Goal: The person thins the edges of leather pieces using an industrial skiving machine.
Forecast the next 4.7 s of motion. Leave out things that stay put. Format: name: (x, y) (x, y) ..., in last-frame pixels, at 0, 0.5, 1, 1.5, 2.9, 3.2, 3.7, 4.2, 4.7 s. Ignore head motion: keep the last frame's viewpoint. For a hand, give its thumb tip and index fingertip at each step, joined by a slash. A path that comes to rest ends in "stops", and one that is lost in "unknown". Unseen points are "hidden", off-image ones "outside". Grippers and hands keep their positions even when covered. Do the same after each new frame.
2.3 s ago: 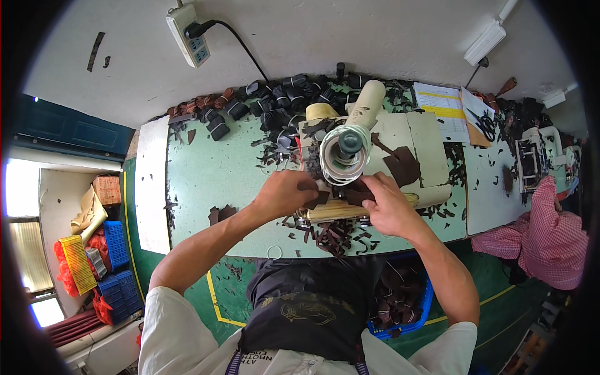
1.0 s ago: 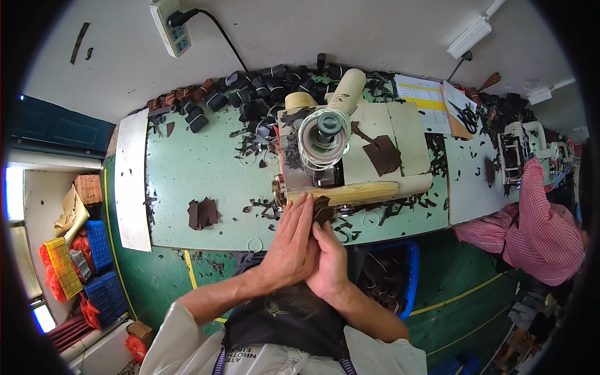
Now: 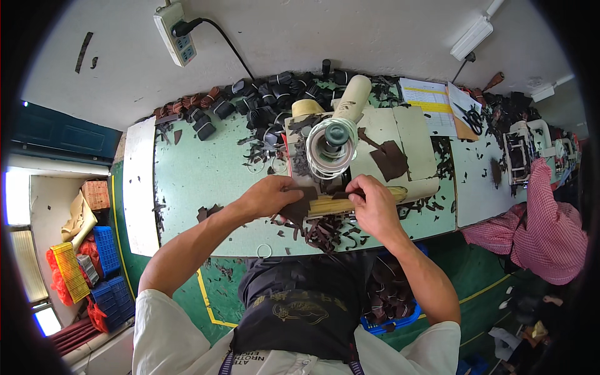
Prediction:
stack of brown leather pieces: (300, 205) (311, 205) (314, 201) (306, 202) (313, 201) (314, 197) (316, 200) (318, 196) (319, 196)
left hand: (301, 195)/(297, 198) (309, 192)/(304, 192) (311, 192)/(306, 196) (308, 192)/(303, 193) (307, 194)/(307, 189) (305, 193)/(300, 189) (314, 191)/(308, 187) (309, 194)/(311, 188) (305, 194)/(304, 186)
right hand: (352, 197)/(352, 190) (346, 200)/(344, 188) (346, 197)/(344, 183) (351, 200)/(348, 190) (346, 199)/(341, 179) (351, 207)/(346, 187) (346, 202)/(339, 184) (348, 206)/(344, 178) (354, 206)/(349, 185)

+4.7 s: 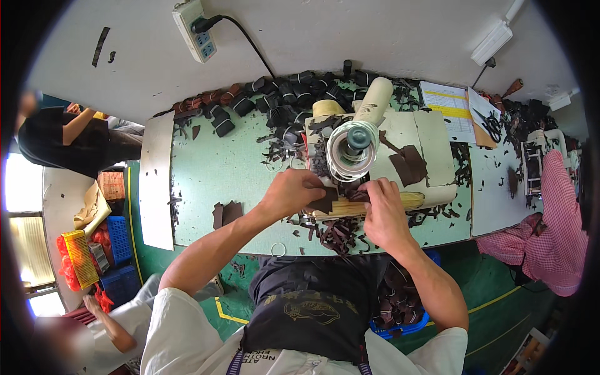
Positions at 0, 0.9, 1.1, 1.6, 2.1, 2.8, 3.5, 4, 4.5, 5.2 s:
stack of brown leather pieces: (336, 197) (349, 192) (371, 187) (422, 156) (406, 169) stops
stack of brown leather pieces: (227, 214) (227, 214) (227, 214) (227, 214) (224, 214) (221, 218) (228, 211) (235, 209) (233, 213) (308, 207)
left hand: (322, 195)/(321, 187) (333, 190)/(332, 175) (307, 196)/(306, 183) (220, 222)/(216, 217) (228, 219)/(220, 218) (231, 222)/(231, 216) (248, 225)/(240, 210) (251, 223)/(240, 199) (248, 222)/(244, 206) (317, 200)/(310, 200)
right hand: (370, 209)/(366, 187) (362, 207)/(361, 183) (380, 203)/(382, 174) (402, 166)/(438, 138) (255, 219)/(260, 207) (241, 222)/(246, 210) (237, 216)/(240, 211) (261, 216)/(247, 198) (254, 217)/(253, 204) (362, 198)/(366, 192)

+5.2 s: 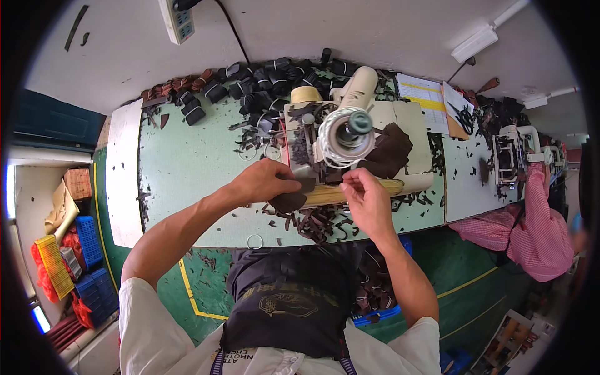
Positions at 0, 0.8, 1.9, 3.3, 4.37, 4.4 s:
stack of brown leather pieces: (292, 196) (304, 192) (311, 187) (320, 185) (333, 186) (332, 185)
left hand: (297, 188)/(288, 189) (305, 187)/(303, 182) (305, 184)/(298, 182) (305, 180)/(296, 175) (304, 179)/(299, 173) (305, 178)/(300, 172)

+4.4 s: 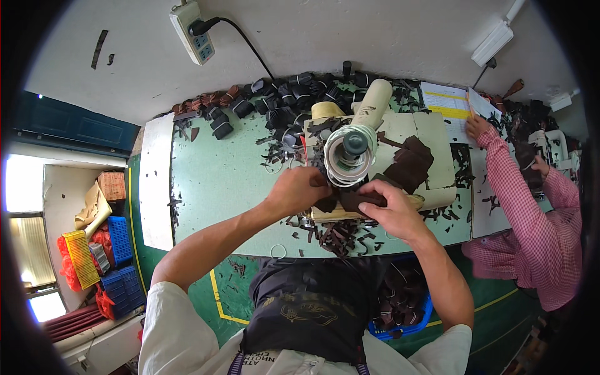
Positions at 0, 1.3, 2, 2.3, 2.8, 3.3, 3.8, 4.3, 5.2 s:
stack of brown leather pieces: (352, 200) (361, 199) (363, 203) (364, 218) (332, 230) (314, 208) (317, 209) (327, 207) (323, 206)
left hand: (325, 192)/(321, 186) (325, 196)/(325, 187) (329, 190)/(327, 178) (339, 243)/(335, 217) (324, 240)/(331, 206) (320, 197)/(315, 196) (321, 196)/(315, 197) (331, 197)/(326, 195) (326, 198)/(322, 197)
right hand: (363, 208)/(361, 194) (367, 205)/(366, 192) (366, 209)/(366, 193) (364, 226)/(369, 198) (336, 236)/(322, 222) (357, 202)/(362, 186) (362, 207)/(362, 199) (357, 201)/(356, 189) (366, 204)/(363, 191)

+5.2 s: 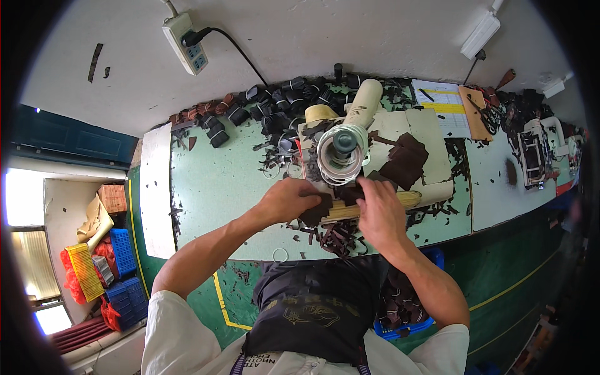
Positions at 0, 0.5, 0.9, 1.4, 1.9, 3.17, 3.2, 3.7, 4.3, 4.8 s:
stack of brown leather pieces: (320, 207) (323, 205) (323, 204) (331, 204) (333, 203) (334, 200) (334, 200) (344, 198) (345, 197) (385, 171)
bundle of brown leather pieces: (411, 149) (411, 149) (411, 149) (411, 149) (411, 149) (411, 149) (411, 149) (411, 149) (411, 149) (397, 157)
left hand: (323, 199)/(318, 199) (318, 198)/(313, 194) (318, 195)/(313, 192) (321, 197)/(318, 191) (325, 203)/(322, 199) (320, 201)/(317, 195) (317, 202)/(316, 196) (320, 197)/(317, 190) (323, 197)/(322, 179) (301, 214)/(301, 199)
right hand: (362, 203)/(359, 191) (363, 207)/(360, 196) (361, 208)/(359, 195) (354, 207)/(351, 192) (358, 207)/(354, 193) (365, 211)/(360, 190) (368, 211)/(362, 191) (366, 210)/(362, 188) (358, 212)/(355, 187) (391, 180)/(410, 133)

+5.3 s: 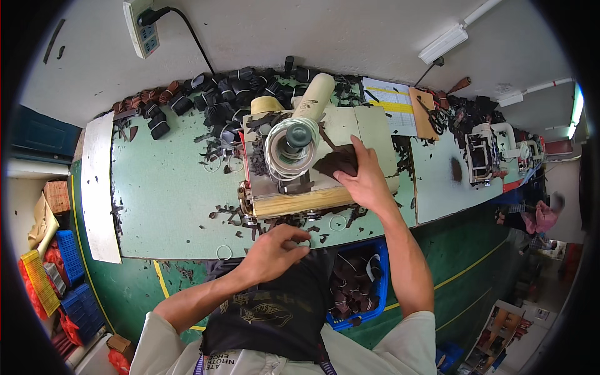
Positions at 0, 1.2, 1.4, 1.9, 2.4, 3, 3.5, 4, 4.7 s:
bundle of brown leather pieces: (338, 162) (284, 291) (271, 259) (272, 257) (287, 280) (295, 279) (342, 307) (349, 268) hidden
white rubber band: (337, 222) (337, 222) (334, 232) (306, 257) (302, 288) (299, 274) (333, 265) (348, 260) hidden
left hand: (303, 251)/(305, 236) (287, 316)/(291, 303) (280, 279)/(281, 273) (286, 290)/(284, 286) (277, 290)/(295, 246) (289, 294)/(295, 280) (306, 278)/(308, 269) (288, 228)/(291, 232) (308, 210)/(305, 216)
right hand: (335, 176)/(353, 140) (338, 234)/(340, 228) (334, 231)/(335, 229) (308, 259)/(304, 264) (357, 265)/(324, 260) (292, 301)/(299, 295) (351, 301)/(346, 301) (360, 266)/(361, 266) (366, 224)/(367, 217)

